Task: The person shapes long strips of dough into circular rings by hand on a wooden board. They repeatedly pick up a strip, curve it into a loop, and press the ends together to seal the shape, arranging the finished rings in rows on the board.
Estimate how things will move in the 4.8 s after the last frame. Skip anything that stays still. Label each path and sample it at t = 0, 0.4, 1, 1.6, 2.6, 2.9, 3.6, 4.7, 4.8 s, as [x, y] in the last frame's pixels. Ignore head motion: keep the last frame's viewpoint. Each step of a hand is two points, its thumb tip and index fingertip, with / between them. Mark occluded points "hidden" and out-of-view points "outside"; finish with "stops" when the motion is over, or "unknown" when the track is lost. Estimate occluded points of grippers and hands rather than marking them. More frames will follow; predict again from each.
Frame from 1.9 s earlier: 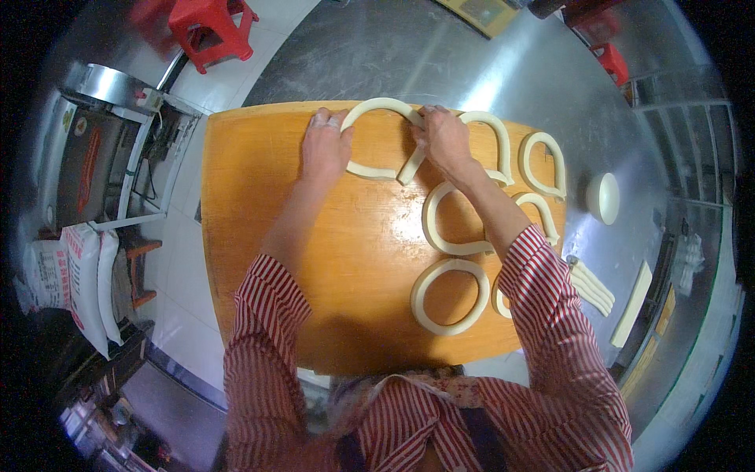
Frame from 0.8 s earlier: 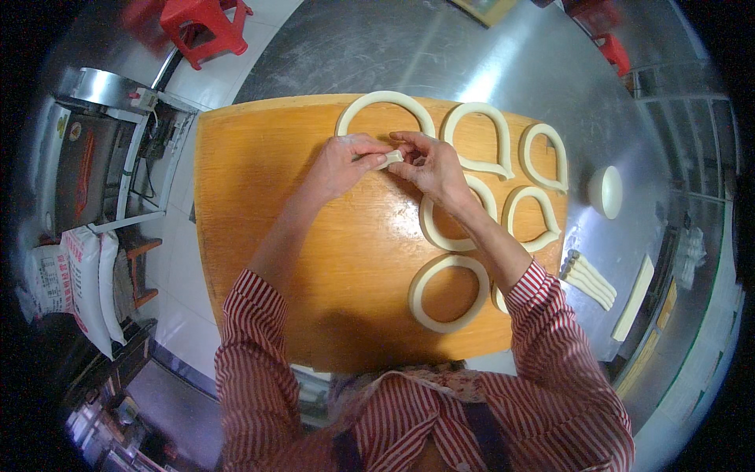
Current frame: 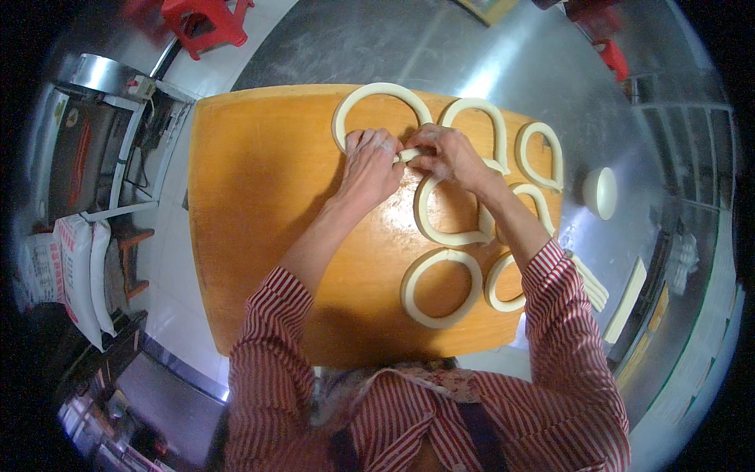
left hand: [399, 164]/[398, 151] [401, 168]/[394, 153] [398, 166]/[391, 153] [387, 155]/[382, 147] [380, 160]/[382, 145] [382, 160]/[384, 150] [390, 160]/[388, 151] [376, 163]/[391, 134] [377, 159]/[393, 131]
right hand: [416, 164]/[412, 148] [414, 157]/[413, 150] [412, 159]/[411, 146] [405, 153]/[406, 145] [399, 164]/[401, 147] [396, 163]/[399, 151] [411, 159]/[409, 147] [401, 170]/[399, 157] [402, 170]/[399, 158]

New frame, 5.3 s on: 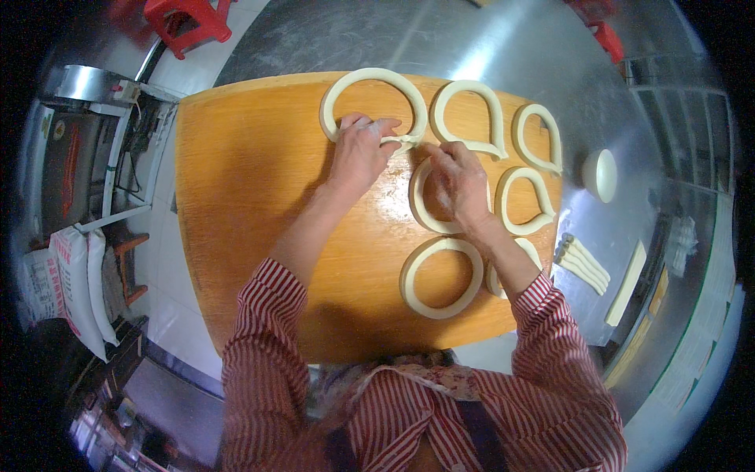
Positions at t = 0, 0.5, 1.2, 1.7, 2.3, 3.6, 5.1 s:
pale dough strip: [374, 73] [372, 74] [376, 145] [370, 170] [373, 164] [375, 164] [350, 101]
pale dough strip: [580, 274] [580, 274] [580, 274] [580, 274] [580, 274] [580, 274] [576, 221]
left hand: [392, 143]/[394, 124] [385, 182]/[388, 144] [313, 129]/[320, 114] [380, 89]/[378, 70] [352, 90]/[352, 60] [355, 91]/[355, 63] [516, 235]/[529, 206]
right hand: [436, 171]/[427, 145] [410, 105]/[417, 87] [443, 119]/[444, 113] [402, 97]/[409, 81] [403, 114]/[416, 77] [407, 104]/[418, 69] [547, 227]/[559, 214]

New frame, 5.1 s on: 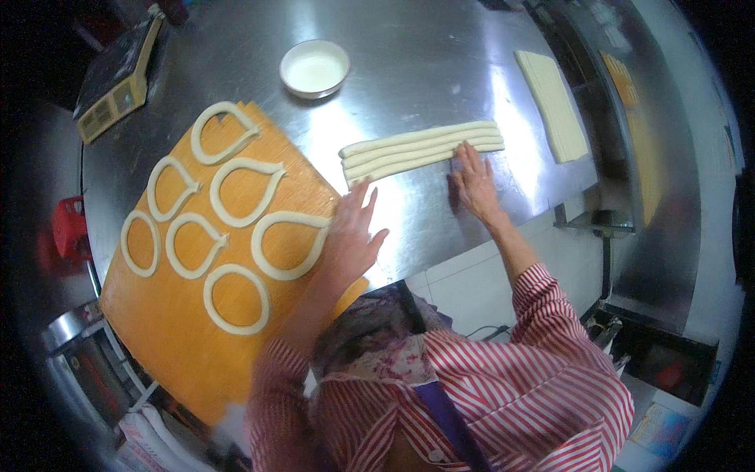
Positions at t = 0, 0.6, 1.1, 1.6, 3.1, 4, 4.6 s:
pale dough strip: [419, 162] [434, 159] [428, 164] [324, 206] [145, 332] [143, 304] [146, 294]
left hand: [385, 231]/[371, 189] [401, 213]/[387, 177] [372, 197]/[372, 189] [305, 241]/[296, 220] [213, 354]/[198, 354] [199, 316]/[192, 324] [215, 337]/[210, 325]
right hand: [456, 173]/[460, 148] [466, 170]/[471, 145] [488, 165]/[480, 148] [448, 152]/[443, 143] [189, 312]/[182, 309] [199, 255]/[195, 238] [216, 275]/[207, 279]

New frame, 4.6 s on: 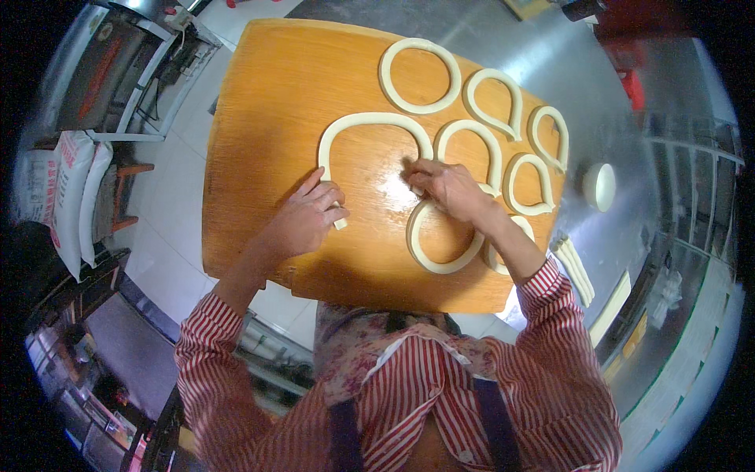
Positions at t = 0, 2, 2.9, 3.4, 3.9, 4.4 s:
left hand: [333, 222]/[344, 207] [389, 202]/[388, 187] [381, 201]/[385, 182] [383, 190]/[380, 182] stops
right hand: [424, 188]/[407, 176] [419, 190]/[403, 174] [408, 195]/[403, 181] [404, 192]/[403, 180] stops

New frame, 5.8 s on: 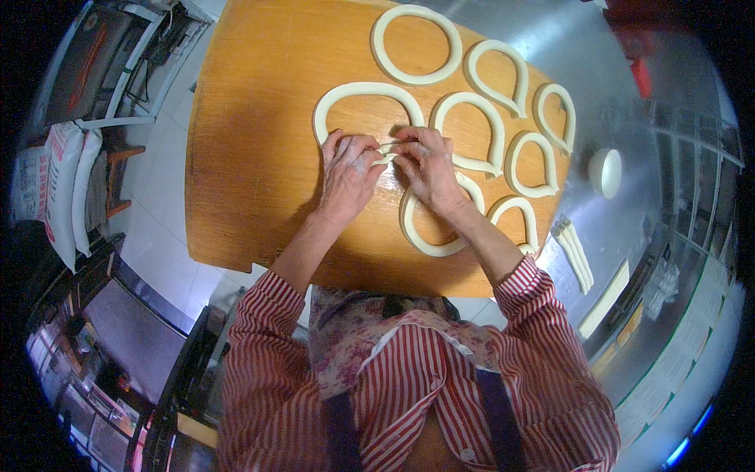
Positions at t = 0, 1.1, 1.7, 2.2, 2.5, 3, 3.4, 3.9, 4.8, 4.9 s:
pale dough strip: [363, 88] [366, 87] [369, 88] [364, 88] [372, 88] [371, 172] [370, 175] [365, 174] [371, 173] [379, 176]
left hand: [381, 167]/[380, 159] [367, 172]/[376, 138] [382, 161]/[389, 137] [393, 206]/[393, 175] [344, 108]/[329, 85] [323, 149]/[328, 131] [370, 98]/[368, 80] [368, 100]/[367, 79] [363, 151]/[368, 135] [371, 179]/[375, 165]
right hand: [398, 163]/[399, 153] [390, 175]/[392, 164] [399, 184]/[399, 169] [411, 122]/[424, 108] [404, 116]/[420, 106] [443, 150]/[437, 135] [405, 119]/[414, 99] [386, 180]/[387, 159] [408, 147]/[412, 120] [406, 164]/[405, 144]

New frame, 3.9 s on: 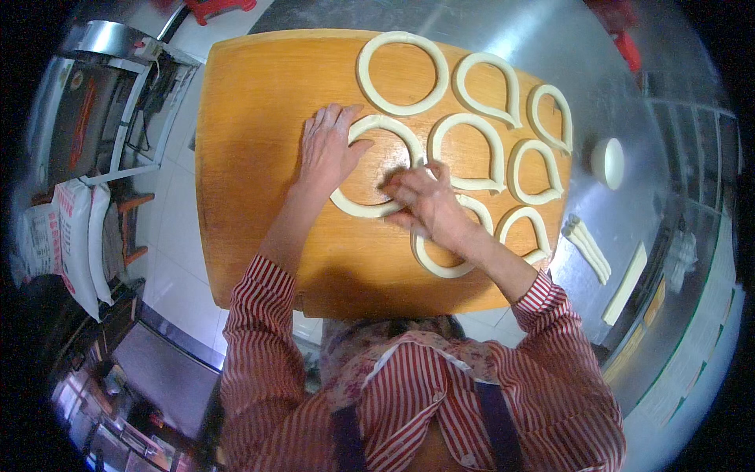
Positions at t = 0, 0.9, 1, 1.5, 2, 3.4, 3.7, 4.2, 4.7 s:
pale dough strip: [373, 211] [378, 211] [386, 211] [350, 197] stops
pale dough strip: [586, 253] [586, 253] [586, 253] [586, 253] [578, 251] [538, 269] [358, 237] [326, 216] [327, 225]
left hand: [364, 135]/[360, 114] [368, 188]/[370, 171] [379, 213]/[381, 200] [390, 197]/[386, 169] [553, 257]/[570, 236] [477, 263]/[474, 250] [306, 263]/[290, 250] [315, 257]/[291, 246] [320, 267]/[318, 244]
right hand: [394, 213]/[391, 192] [410, 177]/[411, 150] [411, 193]/[407, 174] [524, 253]/[527, 242] [572, 265]/[587, 255] [583, 278]/[586, 270] [442, 271]/[447, 255] [371, 245]/[387, 231] [375, 281]/[366, 263]

